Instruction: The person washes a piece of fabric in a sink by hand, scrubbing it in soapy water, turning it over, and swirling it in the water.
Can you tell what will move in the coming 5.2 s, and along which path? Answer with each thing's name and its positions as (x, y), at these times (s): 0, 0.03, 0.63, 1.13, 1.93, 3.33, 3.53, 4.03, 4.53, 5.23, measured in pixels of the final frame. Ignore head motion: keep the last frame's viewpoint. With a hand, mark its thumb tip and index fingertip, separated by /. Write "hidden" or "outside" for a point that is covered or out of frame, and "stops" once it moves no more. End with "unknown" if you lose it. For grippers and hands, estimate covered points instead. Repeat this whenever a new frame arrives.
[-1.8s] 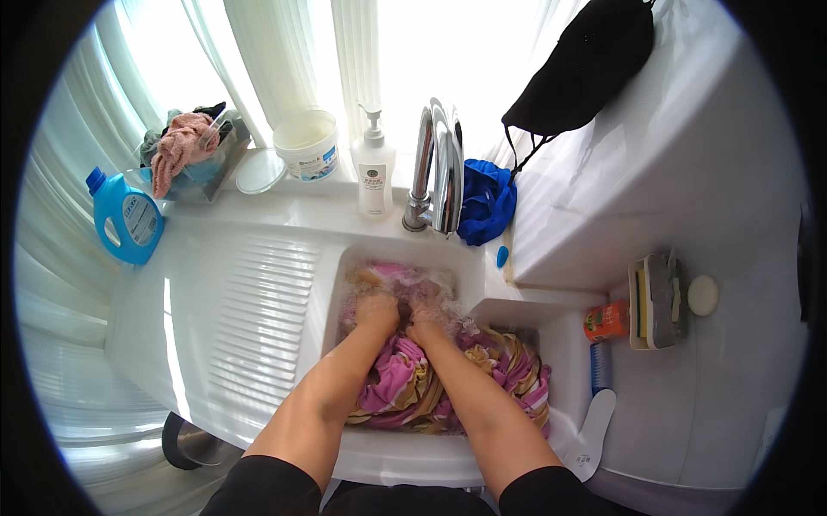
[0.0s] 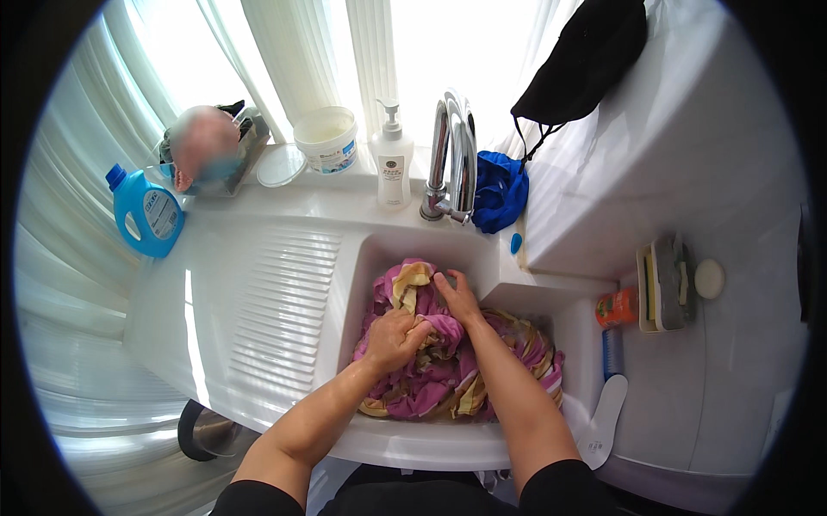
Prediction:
pink and yellow fabric: (442, 355) (442, 357) (457, 353) (453, 373) (447, 368) (448, 365) (451, 371) (464, 359) (454, 371) (461, 351)
left hand: (427, 323)/(415, 330) (431, 336)/(417, 343) (427, 329)/(415, 316) (414, 304)/(403, 305) (396, 375)/(376, 338) (420, 331)/(415, 322) (410, 390)/(407, 378) (433, 384)/(413, 353) (416, 300)/(405, 299) (445, 365)/(421, 325)
right hand: (438, 276)/(448, 275) (431, 279)/(443, 270) (414, 378)/(436, 343) (421, 302)/(434, 300) (446, 371)/(456, 359) (410, 295)/(425, 295) (411, 346)/(416, 332) (421, 403)/(428, 351) (422, 311)/(431, 304) (426, 403)/(442, 341)

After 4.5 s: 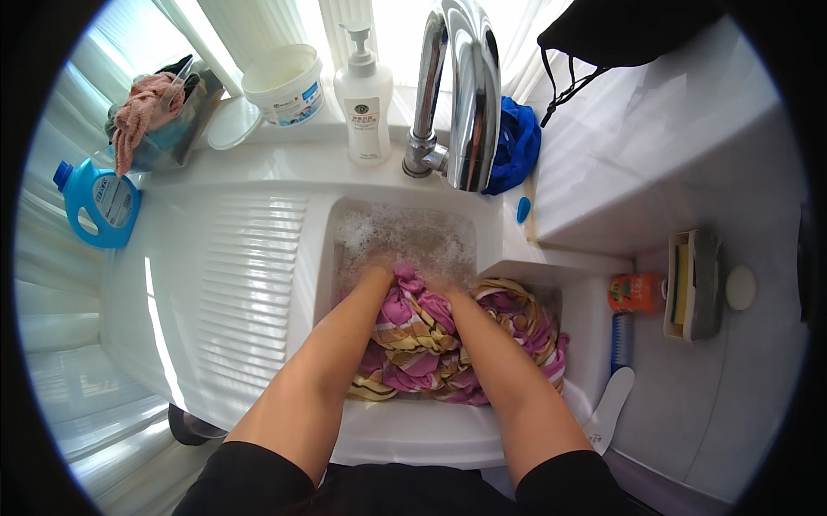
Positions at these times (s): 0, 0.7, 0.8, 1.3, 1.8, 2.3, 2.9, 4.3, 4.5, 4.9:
pink and yellow fabric: (442, 343) (450, 327) (452, 329) (443, 335) (453, 321) (402, 358) (263, 304) (321, 324) (311, 306) (317, 286)
left hand: (397, 264)/(386, 262) (432, 345)/(404, 299) (431, 329)/(402, 293) (405, 258)/(382, 244) (403, 317)/(412, 262) (362, 285)/(353, 258) (122, 223)/(124, 209) (308, 264)/(303, 238) (362, 286)/(359, 257) (377, 302)/(385, 267)
right hand: (405, 277)/(415, 268) (413, 384)/(428, 316) (409, 371)/(428, 307) (396, 272)/(425, 267) (417, 347)/(412, 336) (426, 336)/(433, 322) (156, 259)/(152, 233) (450, 348)/(466, 258) (444, 325)/(451, 268) (394, 354)/(388, 301)

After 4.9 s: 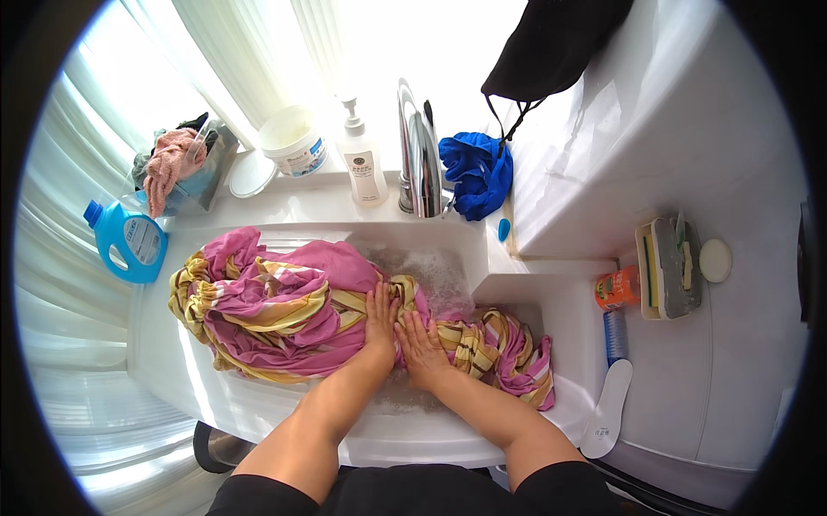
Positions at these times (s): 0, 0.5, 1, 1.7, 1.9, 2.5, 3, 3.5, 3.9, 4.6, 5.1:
pink and yellow fabric: (333, 316) (313, 315) (329, 341) (309, 343) (310, 342) (316, 323) (320, 324) (352, 345) (320, 325) (321, 323) (307, 326)
left hand: (389, 328)/(394, 296) (390, 322)/(388, 309) (277, 356)/(285, 323) (382, 395)/(360, 350) (416, 385)/(401, 319) (404, 360)/(410, 318) (407, 331)/(403, 323) (365, 298)/(356, 297) (437, 346)/(418, 302) (416, 282)/(400, 267) (411, 316)/(402, 316)
right hand: (408, 373)/(398, 325) (401, 300)/(409, 283) (461, 368)/(456, 314) (457, 336)/(461, 310) (432, 357)/(439, 308) (427, 364)/(426, 324) (490, 341)/(496, 337) (501, 338)/(513, 309) (442, 391)/(466, 329) (477, 324)/(484, 319) (443, 308)/(426, 313)

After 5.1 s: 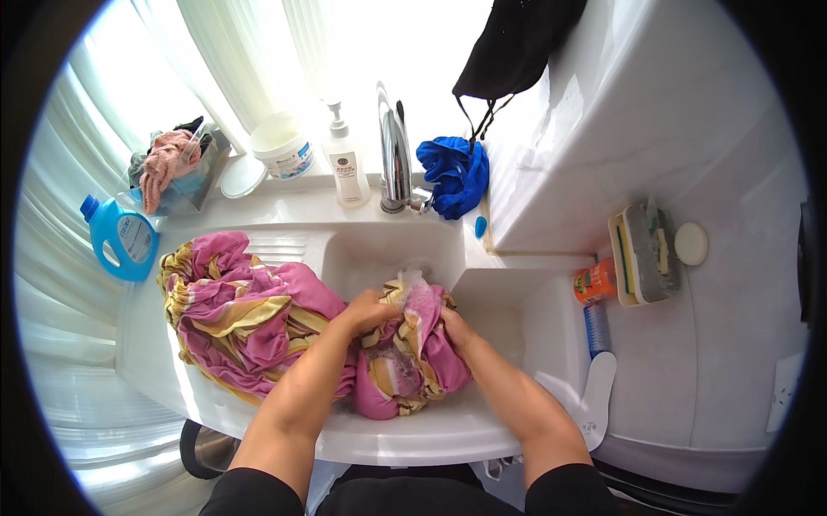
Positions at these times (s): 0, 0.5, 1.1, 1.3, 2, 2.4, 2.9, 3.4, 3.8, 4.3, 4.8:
pink and yellow fabric: (295, 322) (291, 329) (290, 324) (293, 326) (288, 332) (284, 339) (283, 330) (279, 325) (275, 335) (279, 322) (287, 325)
left hand: (395, 314)/(387, 315) (426, 381)/(398, 363) (402, 280)/(383, 277) (407, 287)/(382, 281) (432, 376)/(415, 362) (431, 332)/(423, 329) (406, 302)/(386, 298) (414, 394)/(400, 372) (426, 371)/(412, 355) (408, 336)/(404, 283) (375, 339)/(374, 316)
right hand: (426, 306)/(410, 312) (406, 394)/(407, 347) (418, 337)/(431, 315) (481, 320)/(470, 330) (421, 412)/(420, 370) (422, 358)/(433, 343) (484, 318)/(479, 326) (424, 399)/(436, 345) (425, 385)/(434, 348) (443, 362)/(465, 313) (442, 353)/(445, 345)

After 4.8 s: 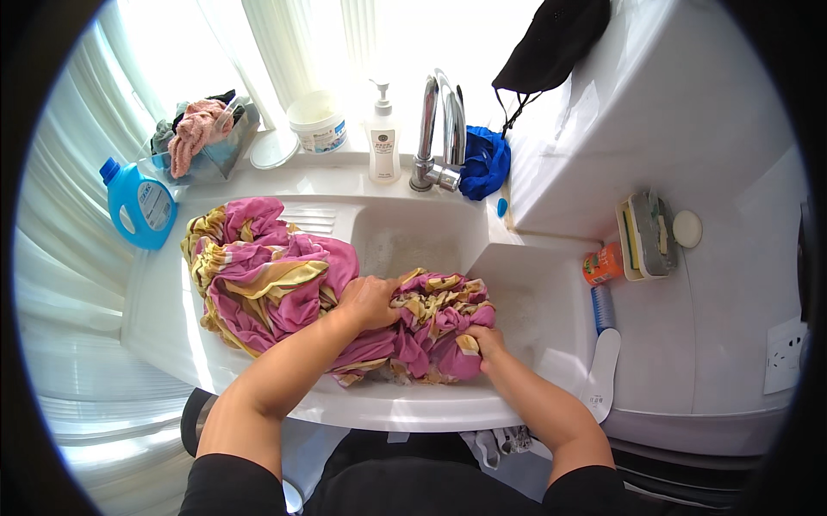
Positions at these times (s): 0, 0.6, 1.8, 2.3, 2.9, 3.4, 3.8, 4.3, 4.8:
pink and yellow fabric: (310, 294) (280, 265) (275, 283) (281, 281) (268, 274) (270, 277) stops
left hand: (400, 309)/(398, 288) (218, 284)/(215, 241) (283, 235)/(269, 238) (279, 236)/(272, 230) (320, 284)/(293, 248) (309, 272)/(292, 261) (272, 285)/(276, 258) (369, 356)/(368, 308) unknown
right hand: (460, 327)/(461, 321) (365, 282)/(361, 234) (338, 257)/(328, 254) (378, 258)/(365, 253) (306, 306)/(335, 269) (330, 270)/(329, 264) (365, 279)/(348, 276) (363, 264)/(369, 259) (341, 251)/(342, 252)

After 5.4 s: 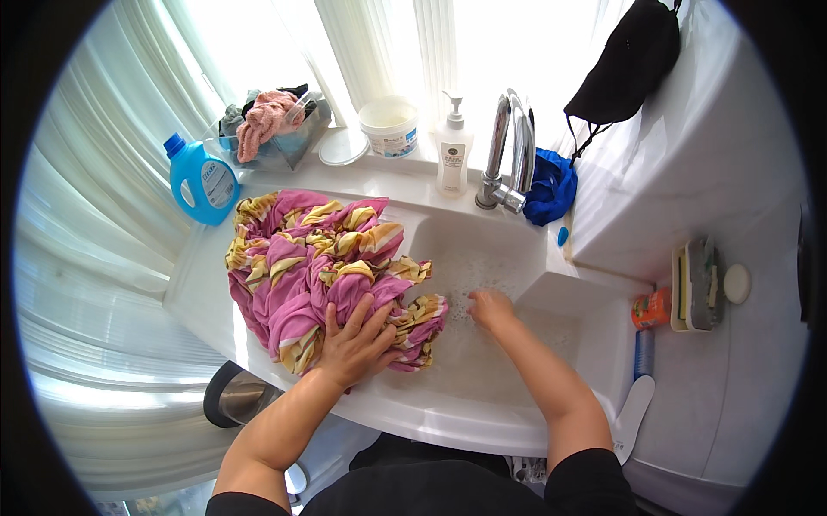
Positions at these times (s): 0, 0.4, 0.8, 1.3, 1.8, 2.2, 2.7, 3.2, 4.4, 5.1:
right hand: (469, 308)/(471, 299) (430, 259)/(429, 258) (462, 321)/(464, 315) (407, 218)/(413, 209) (436, 240)/(436, 242) (490, 318)/(488, 308) (394, 255)/(400, 262) (476, 310)/(483, 311) (477, 311)/(480, 308) (425, 304)/(425, 285)

